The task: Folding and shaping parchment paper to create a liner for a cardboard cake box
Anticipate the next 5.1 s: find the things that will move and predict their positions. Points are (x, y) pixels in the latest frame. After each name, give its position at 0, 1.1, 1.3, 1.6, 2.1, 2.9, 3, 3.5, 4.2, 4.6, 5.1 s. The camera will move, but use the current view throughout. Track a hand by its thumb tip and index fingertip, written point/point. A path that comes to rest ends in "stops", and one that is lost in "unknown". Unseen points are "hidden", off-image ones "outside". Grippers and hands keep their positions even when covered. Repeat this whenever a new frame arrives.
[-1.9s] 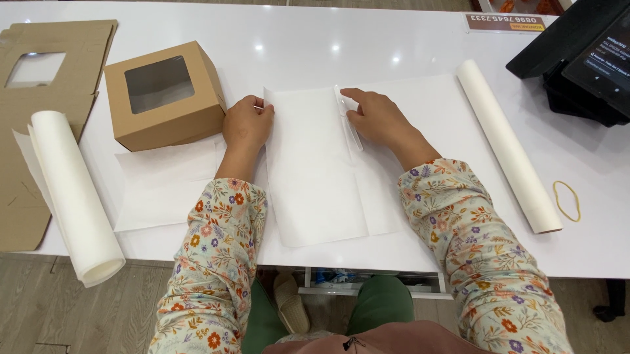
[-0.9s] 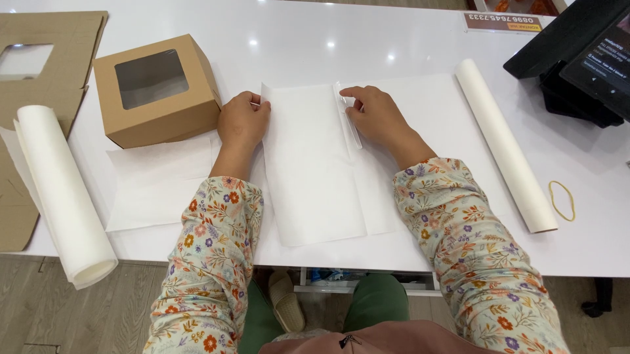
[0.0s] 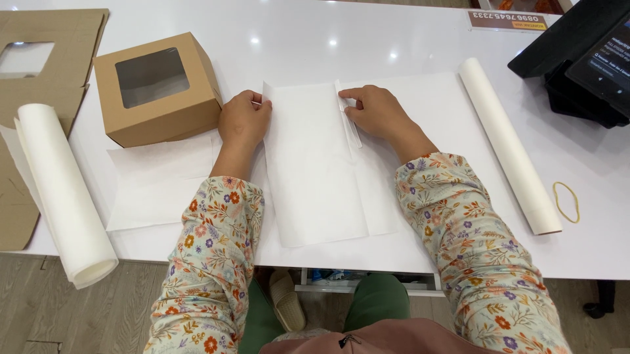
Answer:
cut piece of white parchment paper: (313, 163) (314, 163) (314, 162) (315, 161) (314, 160) (314, 161) (314, 161) (319, 162) (326, 166) (312, 161) (306, 161)
left hand: (266, 103)/(260, 101) (266, 104)/(261, 102) (267, 101)/(261, 97) (273, 89)/(274, 86) (271, 89)/(271, 87) (271, 90)/(272, 87) (272, 90)/(273, 88) (298, 94)/(297, 96) (319, 108)/(315, 103) (269, 106)/(264, 107) (262, 106)/(259, 109)

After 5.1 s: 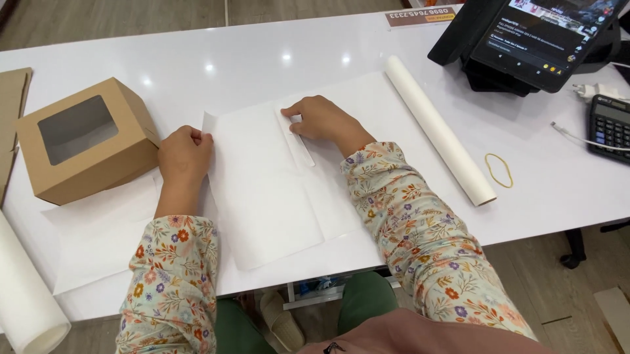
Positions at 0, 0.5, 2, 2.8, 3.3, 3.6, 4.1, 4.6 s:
cut piece of white parchment paper: (260, 182) (261, 183) (262, 183) (270, 184) (276, 189) (267, 179) stops
thin white plastic knife: (297, 136) (294, 137) (293, 139) (295, 141) (297, 145) (295, 142) (305, 159) (304, 161)
left hand: (203, 138)/(201, 141) (203, 139)/(201, 141) (203, 139)/(203, 142) (244, 131)/(241, 132) (269, 144)/(269, 147) (233, 142)/(221, 139) (214, 149)/(211, 150) (213, 148)/(210, 149)
right hand: (295, 126)/(287, 110) (293, 126)/(284, 111) (289, 127)/(282, 113) (291, 128)/(283, 115) (288, 130)/(287, 117) (291, 129)/(286, 117) (300, 147)/(292, 131) (299, 149)/(291, 133)

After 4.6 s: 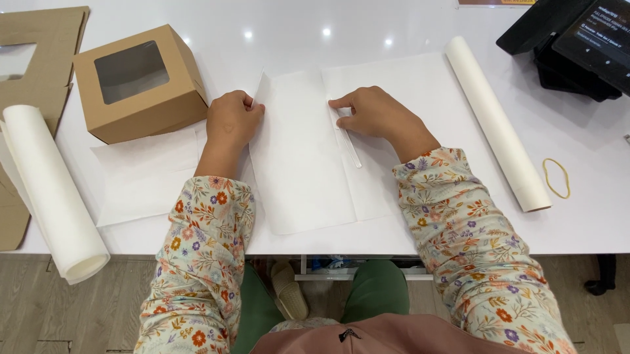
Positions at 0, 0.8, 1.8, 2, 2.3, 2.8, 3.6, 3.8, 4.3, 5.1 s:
thin white plastic knife: (345, 134) (344, 135) (344, 135) (348, 144) (348, 148) (348, 149) (349, 152) (349, 152) (358, 172) (357, 175)
left hand: (255, 107)/(252, 108) (267, 97)/(264, 98) (276, 124)/(257, 110) (263, 132)/(251, 125) (259, 130)/(252, 131) (260, 138)/(253, 143) (267, 161)/(261, 170) (266, 163)/(261, 173) (261, 159)/(255, 167) (260, 163)/(256, 169)
right hand: (343, 120)/(337, 103) (343, 120)/(336, 104) (345, 122)/(338, 105) (348, 130)/(340, 112) (349, 135)/(340, 116) (348, 135)/(341, 119) (349, 140)/(343, 123) (348, 139)/(342, 122) (357, 158)/(349, 139) (355, 160)/(347, 143)

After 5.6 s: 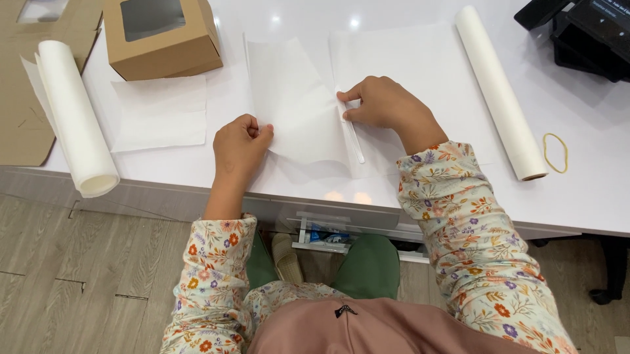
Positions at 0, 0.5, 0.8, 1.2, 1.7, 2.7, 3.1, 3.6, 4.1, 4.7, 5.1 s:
cut piece of white parchment paper: (296, 106) (291, 98) (296, 116) (301, 114) (312, 115) (314, 121) (317, 114) (373, 116) (393, 132) (319, 133) (305, 118)
thin white plastic knife: (350, 129) (351, 127) (358, 146) (356, 151) (354, 151) (353, 153) (353, 152) (356, 158) (356, 160) (361, 160) (363, 175)
left hand: (266, 129)/(261, 139) (263, 127)/(258, 138) (266, 131)/(256, 130) (271, 130)/(264, 125) (269, 122)/(262, 120) (266, 126)/(261, 121) (292, 122)/(286, 111) (330, 140)/(332, 130) (338, 151)/(339, 142) (281, 139)/(269, 132) (279, 135)/(262, 135)
right hand: (349, 113)/(344, 97) (351, 114)/(345, 97) (358, 130)/(351, 112) (355, 137)/(349, 119) (354, 137)/(348, 120) (352, 138)/(344, 121) (351, 139)/(344, 122) (339, 135)/(359, 116) (346, 137)/(358, 121) (360, 146)/(366, 134) (361, 159)/(353, 139)

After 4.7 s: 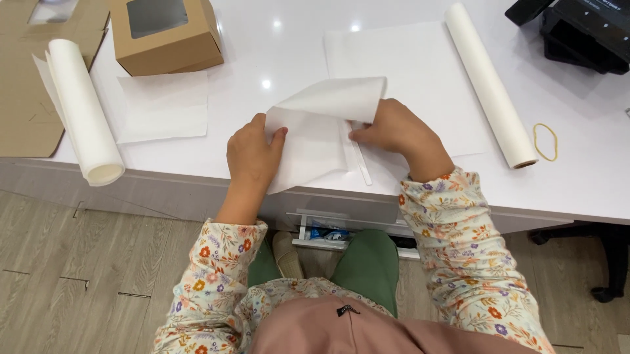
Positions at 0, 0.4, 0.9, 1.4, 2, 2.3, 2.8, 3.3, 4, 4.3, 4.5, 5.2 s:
cut piece of white parchment paper: (317, 126) (303, 111) (302, 112) (301, 122) (288, 137) (288, 147) (281, 154) (274, 127) (263, 131) (264, 146) (254, 154) (261, 237)
thin white plastic knife: (358, 151) (359, 165) (359, 171) (359, 172) (358, 172) (358, 172) (359, 171) (365, 184) (360, 188) (360, 188) (361, 161) (369, 138)
left hand: (280, 132)/(269, 125) (278, 128)/(262, 128) (277, 127)/(263, 129) (282, 146)/(262, 139) (290, 179)/(244, 139) (295, 194)/(246, 153) (280, 198)/(222, 166) (273, 179)/(214, 143) (272, 195)/(222, 162) (265, 206)/(215, 173) (254, 213)/(210, 179) (222, 301)/(246, 246)
right hand: (356, 138)/(363, 126) (357, 149)/(349, 131) (357, 156)/(350, 137) (356, 155)/(349, 138) (357, 156)/(350, 139) (358, 156)/(351, 139) (356, 156)/(349, 137) (357, 169)/(352, 148) (351, 171)/(350, 151) (352, 170)/(351, 150) (363, 147)/(361, 127) (292, 255)/(295, 239)

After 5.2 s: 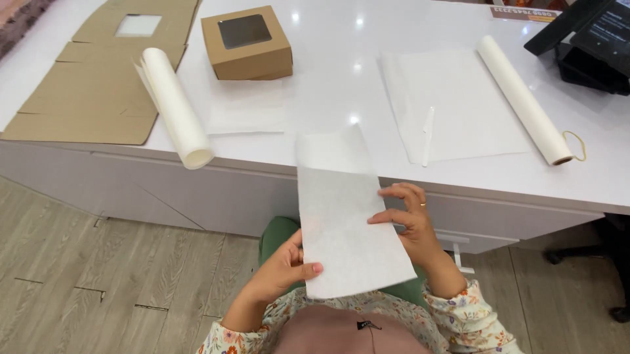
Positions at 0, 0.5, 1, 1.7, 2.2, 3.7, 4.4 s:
cut piece of white parchment paper: (345, 214) (321, 281) (365, 293) (373, 297) (364, 276) (411, 260) (384, 207)
left hand: (318, 265)/(324, 226) (258, 246)/(309, 214) (337, 279)/(331, 233) (358, 295)/(360, 269) (354, 283)/(355, 259) (375, 243)/(377, 235) (340, 229)/(340, 214)
right hand: (371, 232)/(375, 216) (361, 279)/(357, 277) (389, 283)/(395, 282) (411, 275)/(378, 257) (418, 267)/(380, 252) (465, 276)/(457, 233) (431, 247)/(451, 221)

